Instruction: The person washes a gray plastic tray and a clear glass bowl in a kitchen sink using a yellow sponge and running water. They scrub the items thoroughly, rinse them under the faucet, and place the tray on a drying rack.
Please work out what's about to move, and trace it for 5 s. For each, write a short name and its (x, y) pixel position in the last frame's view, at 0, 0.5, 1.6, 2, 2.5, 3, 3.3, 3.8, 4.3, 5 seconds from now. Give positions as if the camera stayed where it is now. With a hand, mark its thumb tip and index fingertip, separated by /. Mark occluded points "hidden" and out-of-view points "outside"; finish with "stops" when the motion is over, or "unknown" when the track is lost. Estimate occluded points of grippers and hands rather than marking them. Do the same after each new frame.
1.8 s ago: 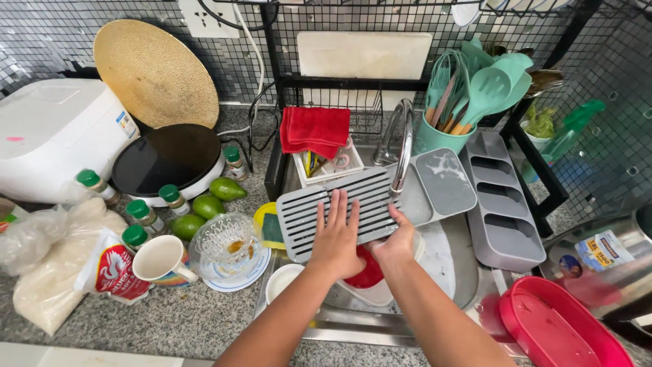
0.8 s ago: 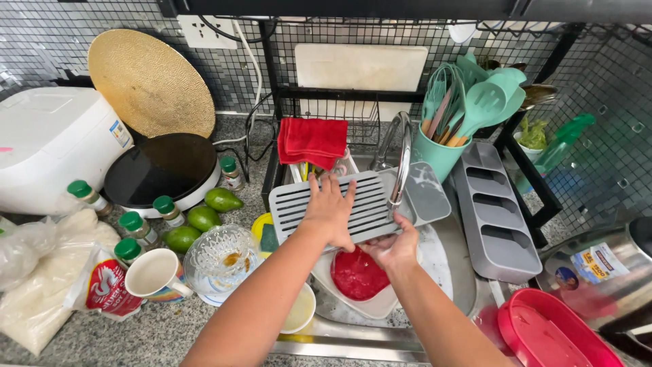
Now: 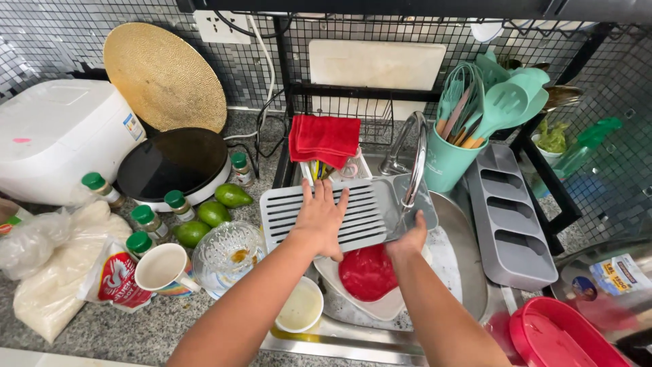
gray slotted plastic tray: (349, 214) (344, 229) (301, 223) (300, 222) (304, 212) (310, 208) (314, 209) (303, 209) (292, 198) (310, 182)
left hand: (336, 263)/(342, 187) (360, 266)/(377, 226) (356, 248)/(351, 243) (357, 263)/(351, 252) (364, 262)/(359, 250) (367, 262)/(363, 250) (367, 264)/(363, 252) (359, 255)/(351, 239) (342, 243)/(329, 222) (341, 232)/(339, 217)
right hand: (422, 211)/(407, 202) (430, 234)/(415, 227) (390, 240)/(385, 237) (376, 243)/(389, 223) (366, 248)/(386, 212) (371, 230)/(390, 211) (375, 229)/(391, 215) (389, 219)/(405, 219) (379, 223)/(385, 216) (377, 229)/(374, 226)

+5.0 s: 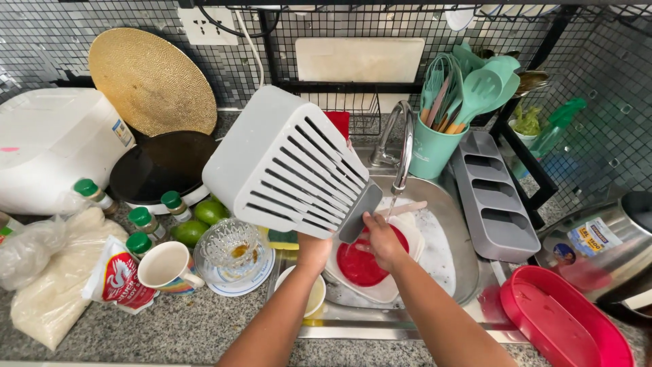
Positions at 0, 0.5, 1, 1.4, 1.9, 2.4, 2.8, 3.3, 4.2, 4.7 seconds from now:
gray slotted plastic tray: (301, 173) (285, 177) (282, 178) (286, 187) (286, 183) (270, 192) (282, 191) (322, 172) (497, 168) (514, 189)
left hand: (332, 218)/(330, 205) (335, 235)/(323, 213) (330, 239)/(323, 222) (323, 230)/(316, 214) (326, 228)/(318, 213) (327, 235)/(326, 212) (330, 241)/(335, 221) (341, 226)/(334, 194) (466, 197)/(465, 159) (489, 183)/(474, 164)
right hand: (366, 214)/(364, 213) (378, 221)/(370, 220) (376, 228)/(376, 224) (362, 222)/(373, 211) (365, 222)/(376, 211) (375, 214)/(374, 204) (395, 218)/(395, 200) (436, 245)/(447, 216) (467, 272)/(467, 260) (503, 262)/(488, 260)

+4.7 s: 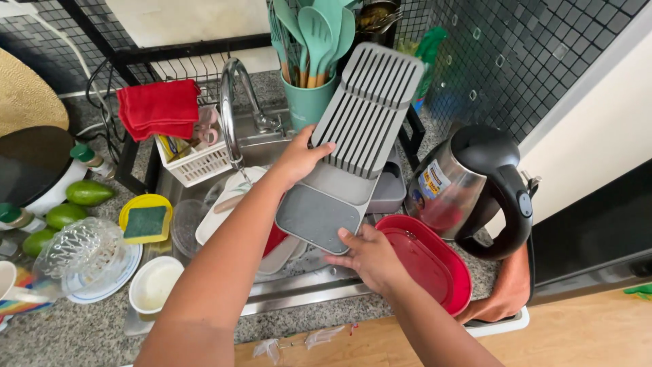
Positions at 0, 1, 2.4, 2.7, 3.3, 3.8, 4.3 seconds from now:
gray slotted plastic tray: (351, 148) (368, 147) stops
red oval container: (428, 263) (428, 263) (416, 260) (407, 269) (322, 260) (271, 235) (266, 244)
left hand: (332, 145)/(323, 125) (348, 148)/(335, 137) (352, 243)/(347, 209) (343, 252)/(335, 206) (256, 271)/(249, 240) (208, 267)/(207, 237) (199, 240)/(206, 217)
right hand: (342, 229)/(338, 226) (375, 221)/(392, 194) (364, 255)/(368, 238) (360, 273)/(356, 258) (299, 310)/(278, 294) (260, 277)/(250, 269) (219, 262)/(223, 253)

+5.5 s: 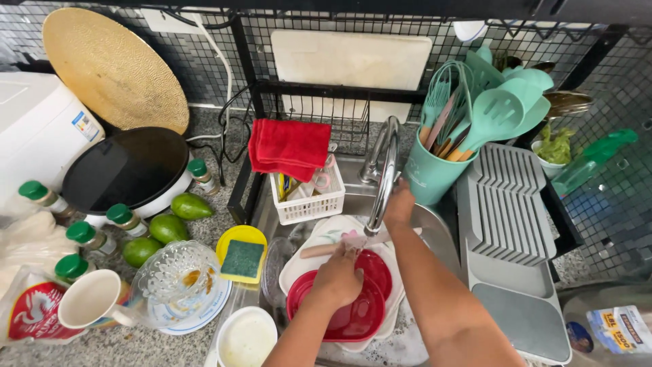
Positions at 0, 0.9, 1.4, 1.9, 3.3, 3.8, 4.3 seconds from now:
yellow and green sponge: (242, 260) (242, 260) (235, 258) (288, 277) (381, 286) (251, 322) (225, 361)
clear cut-glass bowl: (177, 273) (177, 273) (172, 272) (177, 267) (338, 298) (240, 259) (244, 275)
left hand: (358, 273)/(348, 248) (257, 268)/(264, 252) (197, 291)/(189, 269) (191, 289)/(195, 281) (331, 295)/(339, 292) (226, 275)/(238, 266) (232, 284)/(243, 277)
right hand: (396, 182)/(392, 182) (274, 280)/(272, 265) (231, 281)/(222, 239) (306, 254)/(277, 249) (386, 264)/(379, 281) (249, 344)/(256, 306) outside/(221, 348)

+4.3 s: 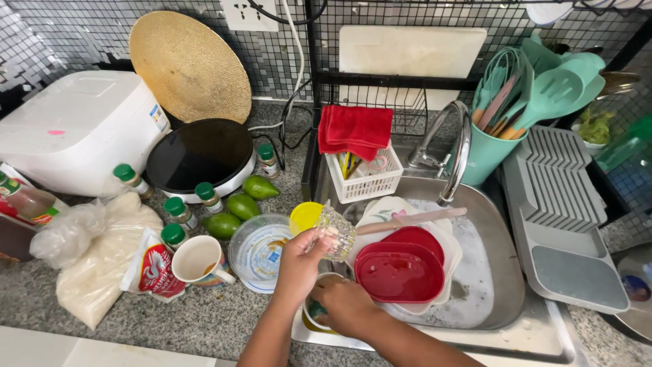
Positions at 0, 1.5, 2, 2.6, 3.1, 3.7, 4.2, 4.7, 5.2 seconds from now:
yellow and green sponge: (317, 309) (430, 235) (421, 236) (422, 268) (436, 252) (453, 232) hidden hidden hidden
clear cut-glass bowl: (334, 233) (417, 263) (412, 266) (426, 232) (420, 241) (410, 260) (427, 254) (419, 253) (419, 253)
left hand: (328, 239)/(334, 234) (412, 258)/(420, 253) (407, 258)/(414, 250) (416, 252)/(416, 243) (424, 279)/(431, 265) (396, 246)/(395, 241) (410, 244)/(414, 236) (415, 247)/(415, 240) (407, 245)/(406, 234)
right hand: (320, 321)/(315, 297) (436, 212)/(414, 222) (414, 241)/(423, 223) (419, 247)/(403, 238) (423, 252)/(426, 243) (444, 230)/(454, 227) (412, 270)/(413, 250) (421, 273)/(417, 261) (417, 271)/(413, 255)

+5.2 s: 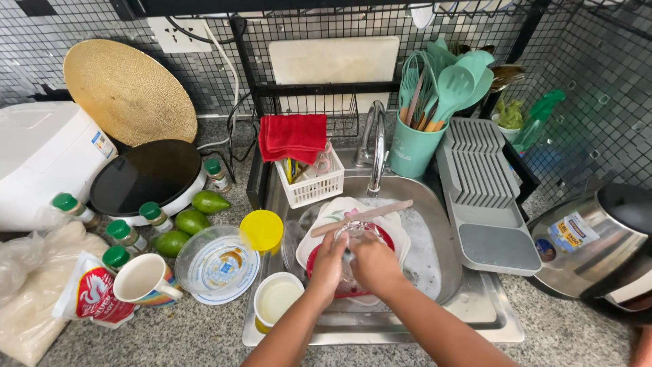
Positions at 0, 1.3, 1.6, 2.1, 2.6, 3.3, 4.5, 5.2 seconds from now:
yellow and green sponge: hidden (379, 240) (339, 252) (360, 253) (354, 251) (384, 256) (358, 262) (352, 259)
clear cut-glass bowl: (357, 243) (343, 250) (357, 248) (352, 256) (352, 253) (367, 253) (335, 229) (351, 221)
left hand: (345, 237)/(346, 228) (320, 230)/(344, 219) (332, 231)/(356, 219) (338, 229)/(359, 229) (337, 225)/(349, 226) (344, 241)/(364, 236) (334, 229)/(339, 223) (349, 228)/(357, 216)
right hand: (357, 261)/(353, 246) (366, 263)/(349, 239) (340, 263)/(339, 238) (361, 269)/(350, 259) (355, 273)/(343, 250) (386, 230)/(363, 227) (364, 248)/(353, 251) (381, 206)/(374, 206)

